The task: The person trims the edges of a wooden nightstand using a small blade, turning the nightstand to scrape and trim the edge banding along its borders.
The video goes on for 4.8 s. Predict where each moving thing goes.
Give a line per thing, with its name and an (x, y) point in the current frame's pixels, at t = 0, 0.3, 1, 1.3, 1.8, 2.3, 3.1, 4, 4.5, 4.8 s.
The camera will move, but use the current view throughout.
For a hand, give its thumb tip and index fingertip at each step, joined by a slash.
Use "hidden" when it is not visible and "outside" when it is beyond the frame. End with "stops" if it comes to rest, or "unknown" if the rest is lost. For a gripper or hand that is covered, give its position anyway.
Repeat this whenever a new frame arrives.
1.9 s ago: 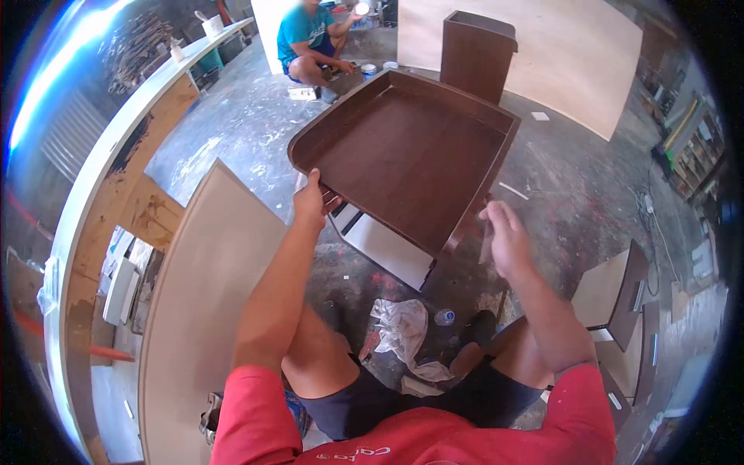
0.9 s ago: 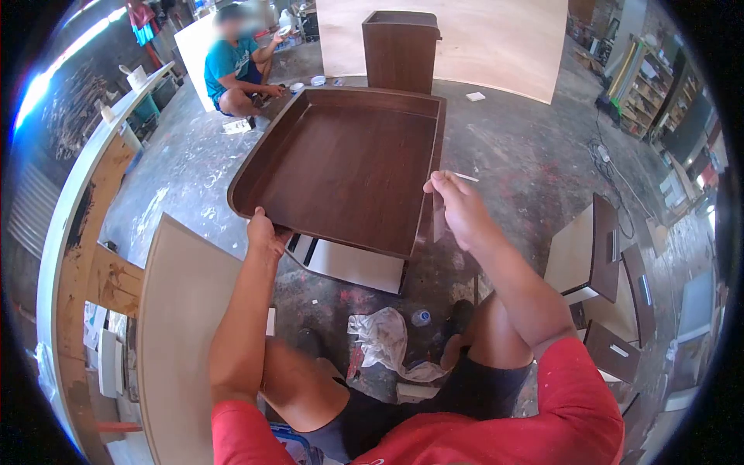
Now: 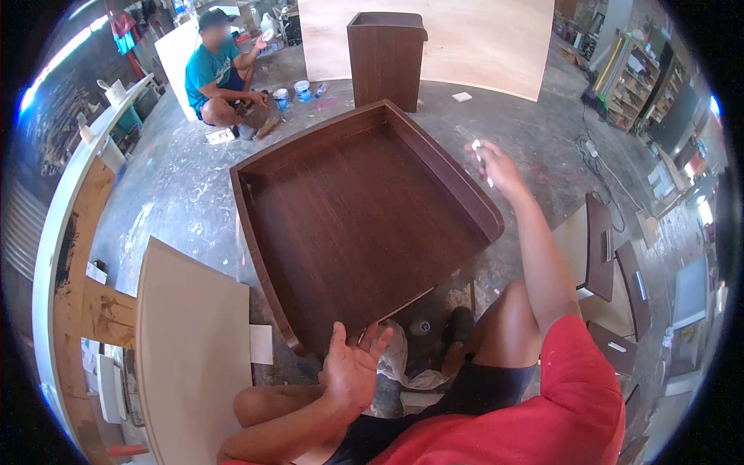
dark brown wooden nightstand: (360, 221) (357, 220) (349, 221) (351, 222) (360, 226) (368, 230) (370, 231) (341, 226) stops
small metal blade: (481, 163) (410, 107) (390, 102) (403, 111) (452, 157) (500, 214) (502, 241) hidden hidden hidden
left hand: (333, 323)/(354, 312) (362, 311)/(389, 307) (399, 296)/(426, 300) (403, 294)/(428, 297) (404, 294)/(428, 294) (400, 300)/(426, 297) (400, 301)/(428, 303) (433, 298)/(415, 249) unknown
right hand: (475, 147)/(466, 149) (411, 109)/(407, 105) (390, 102)/(390, 99) (404, 114)/(402, 109) (454, 161)/(450, 153) (503, 216)/(500, 208) (500, 245)/(503, 239) (388, 103)/(385, 99) (395, 107)/(394, 106) (394, 112)/(393, 110)

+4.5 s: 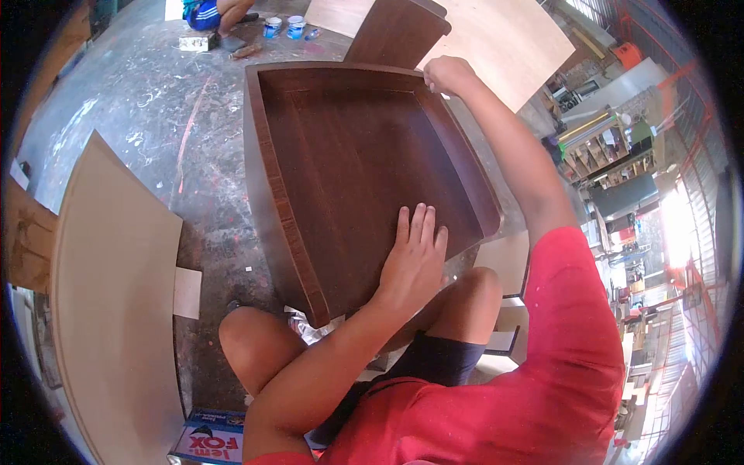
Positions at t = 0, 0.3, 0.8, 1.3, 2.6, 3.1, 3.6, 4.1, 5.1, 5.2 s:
dark brown wooden nightstand: (363, 180) (361, 181) (371, 183) (382, 187) (424, 201) (435, 203) (435, 200) (408, 201) (413, 189) (412, 186)
small metal blade: hidden hidden hidden hidden (501, 246) (502, 257) (494, 265) (459, 276) (467, 266) (473, 264)
right hand: (438, 85)/(435, 83) (434, 89)/(433, 86) (469, 146)/(467, 138) (505, 217)/(505, 213) (499, 250)/(498, 240) (497, 261)/(501, 249) (493, 266)/(495, 253) (457, 281)/(459, 265) (474, 263)/(464, 249) (482, 260)/(466, 247)

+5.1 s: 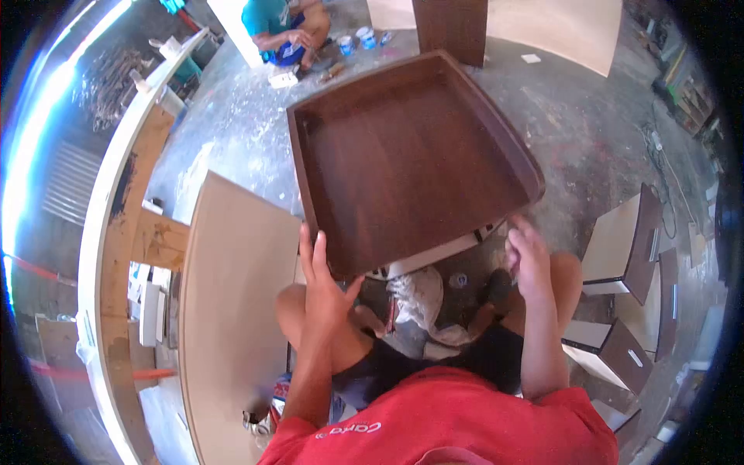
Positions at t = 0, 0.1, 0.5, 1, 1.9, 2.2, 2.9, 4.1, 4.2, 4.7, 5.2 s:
dark brown wooden nightstand: (407, 165) (410, 163) (418, 160) (435, 164) (458, 179) (459, 177) (441, 169) (475, 187) (474, 188) (470, 187) (467, 185)
small metal blade: (510, 236) (513, 234) (526, 226) (532, 253) (556, 192) (557, 192) (541, 192) (548, 174) stops
left hand: (358, 275)/(317, 232) (361, 275)/(324, 239) (376, 276)/(356, 251) (412, 281)/(409, 257) (420, 280)/(393, 246) (420, 281)/(388, 246) (403, 283)/(385, 250) (393, 255)/(386, 250) (390, 235)/(381, 241) (382, 235)/(375, 242) (376, 235)/(375, 241)
right hand: (512, 232)/(510, 218) (517, 228)/(510, 215) (544, 213)/(526, 207) (546, 202)/(544, 194) (550, 187)/(553, 184) (553, 188)/(554, 186) (548, 188)/(546, 182) (552, 175)/(552, 170) stops

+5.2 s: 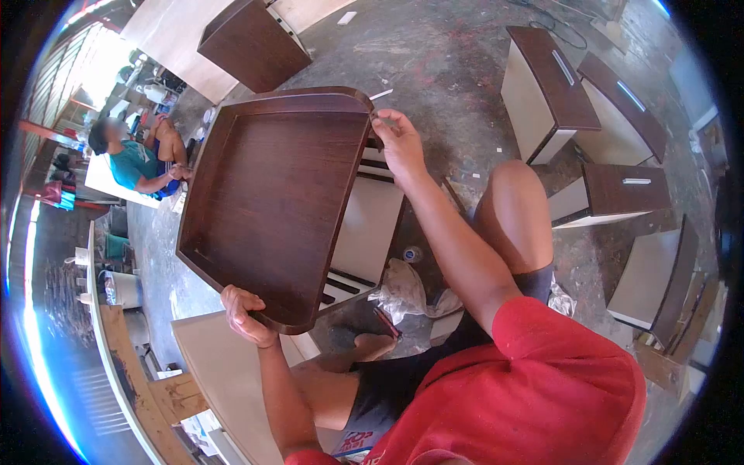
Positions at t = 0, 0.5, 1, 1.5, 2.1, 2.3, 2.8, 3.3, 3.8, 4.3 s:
dark brown wooden nightstand: (288, 207) (274, 222) (262, 253) (267, 263) (271, 252) (280, 235) (285, 218) (281, 219) (272, 226) (249, 241)
small metal blade: (374, 119) (358, 183) (334, 271) (316, 319) (328, 306) (372, 205) (384, 120) (382, 119) (372, 144) (345, 238)
right hand: (373, 122)/(376, 114) (354, 182)/(357, 174) (330, 266)/(333, 255) (317, 321)/(322, 309) (332, 307)/(336, 297) (369, 205)/(379, 199) (382, 114)/(384, 105) (380, 111)/(383, 104) (371, 142)/(373, 135) (344, 234)/(347, 227)

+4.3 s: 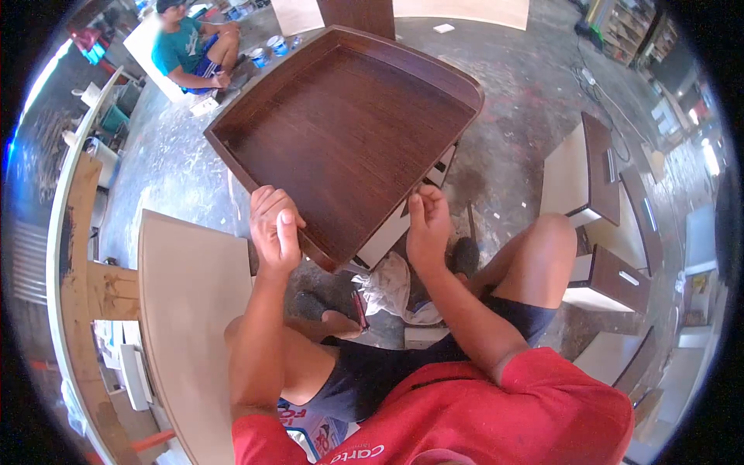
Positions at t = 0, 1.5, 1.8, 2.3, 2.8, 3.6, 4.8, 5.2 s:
dark brown wooden nightstand: (346, 145) (328, 141) (324, 144) (317, 141) (335, 138) (350, 137) (377, 120) (389, 118)
small metal blade: (412, 200) (345, 278) (370, 271) (438, 199) (454, 155) (473, 150) (445, 145) (454, 140)
left hand: (289, 208)/(293, 227) (305, 221)/(297, 233) (342, 257)/(323, 259) (363, 283)/(345, 286) (424, 271)/(413, 217) (448, 243)/(436, 189) (464, 188)/(449, 138) (467, 187)/(451, 138)
right hand: (415, 196)/(417, 192) (350, 280)/(356, 275) (371, 275)/(376, 264) (444, 204)/(441, 198) (459, 160)/(456, 149) (474, 150)/(471, 144) (471, 139)/(463, 155) (511, 137)/(505, 141)

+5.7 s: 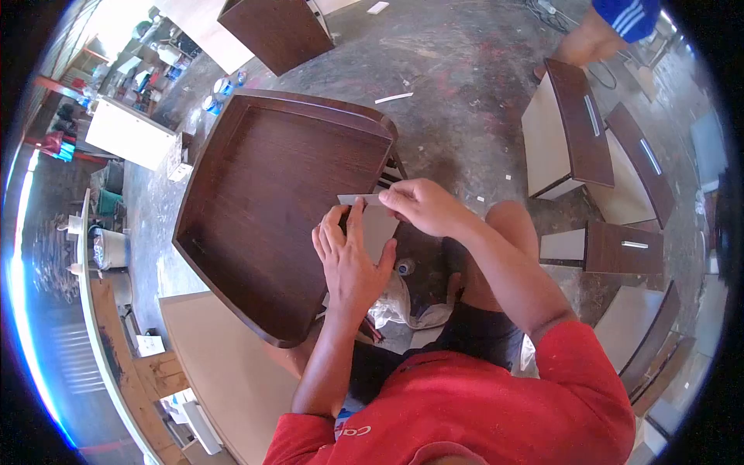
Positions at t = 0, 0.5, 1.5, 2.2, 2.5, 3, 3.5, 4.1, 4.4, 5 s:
dark brown wooden nightstand: (285, 212) (284, 211) (286, 207) (288, 204) (284, 207) (278, 208) (269, 215) (273, 214) (264, 220) (265, 212)
small metal blade: (362, 200) (359, 198) (379, 160) (386, 144) (385, 144) (379, 141) (397, 120) (467, 138) (455, 118) (451, 115)
left hand: (388, 242)/(355, 202) (370, 239)/(352, 200) (393, 204)/(372, 161) (400, 191)/(377, 150) (399, 197)/(375, 156) (411, 228)/(381, 184) (415, 251)/(379, 211) (431, 194)/(408, 166) (419, 170)/(370, 133) (456, 169)/(396, 130)
right hand: (381, 196)/(392, 214) (376, 199)/(386, 221) (397, 161)/(405, 187) (406, 144)/(413, 171) (405, 144)/(414, 172) (400, 143)/(410, 166) (419, 132)/(411, 145) (469, 115)/(469, 121) (451, 120)/(449, 126) (448, 120)/(442, 120)

